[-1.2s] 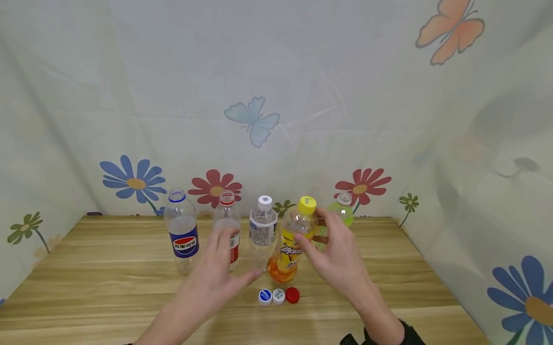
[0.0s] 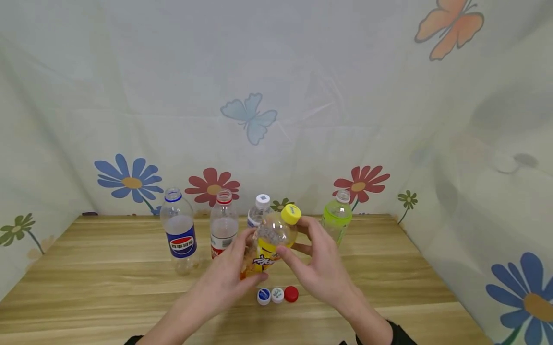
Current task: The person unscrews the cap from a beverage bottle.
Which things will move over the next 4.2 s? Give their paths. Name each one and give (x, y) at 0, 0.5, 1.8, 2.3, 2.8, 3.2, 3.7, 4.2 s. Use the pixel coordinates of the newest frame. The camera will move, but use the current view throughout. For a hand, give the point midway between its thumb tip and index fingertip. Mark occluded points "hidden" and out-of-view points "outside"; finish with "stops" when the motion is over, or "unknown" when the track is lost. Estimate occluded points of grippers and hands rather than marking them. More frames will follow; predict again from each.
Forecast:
yellow-labeled plastic bottle: (266, 250) (261, 252) (253, 258) stops
yellow bottle cap: (291, 214) (291, 217) (295, 241) (293, 241) stops
left hand: (268, 250) (265, 251) (253, 259) stops
right hand: (285, 231) (283, 231) (295, 237) stops

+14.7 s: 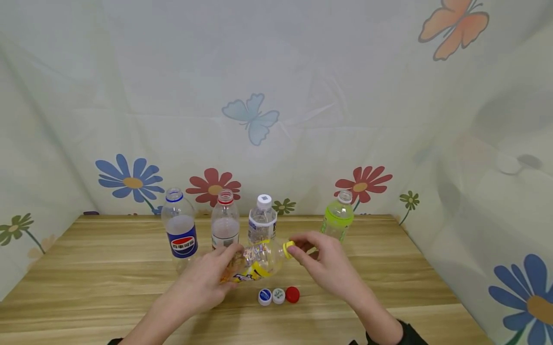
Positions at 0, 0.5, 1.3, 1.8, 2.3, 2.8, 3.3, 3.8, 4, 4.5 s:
yellow bottle cap: (289, 248) (289, 249) (289, 250) (290, 251) (291, 252) (290, 251) (290, 253) (291, 254) (292, 253) (301, 246)

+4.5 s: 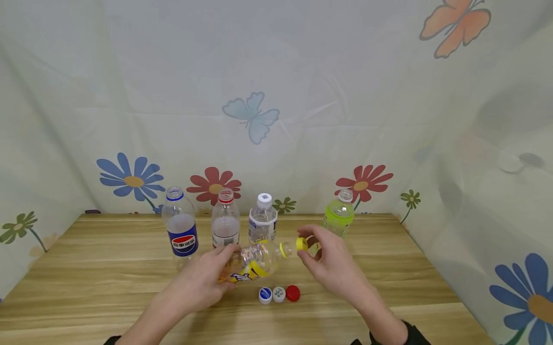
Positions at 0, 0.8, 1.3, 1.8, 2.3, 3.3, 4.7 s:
yellow-labeled plastic bottle: (248, 264) (250, 258) (250, 257) (250, 258) (251, 258) (255, 259) (262, 272)
yellow bottle cap: (302, 244) (307, 270) (305, 281) (305, 289) stops
left hand: (245, 265) (246, 262) (246, 262) (246, 264) (247, 264) (252, 263) (265, 271)
right hand: (301, 242) (307, 272) (310, 281) (308, 289) (306, 290) (282, 258) (272, 257)

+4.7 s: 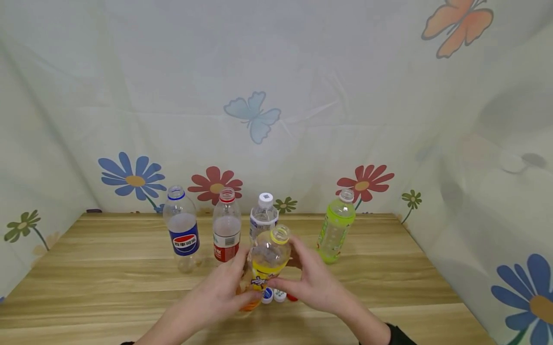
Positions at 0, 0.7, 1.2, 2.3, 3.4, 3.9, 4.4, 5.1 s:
yellow-labeled plastic bottle: (263, 271) (273, 260) (285, 245) (299, 235) stops
left hand: (266, 270) (264, 262) (261, 261) (260, 263) (262, 262) (265, 257) (267, 247) (271, 230)
right hand: (273, 257) (281, 245) (292, 233) (305, 224) (309, 220) (312, 221) (314, 227) (313, 253)

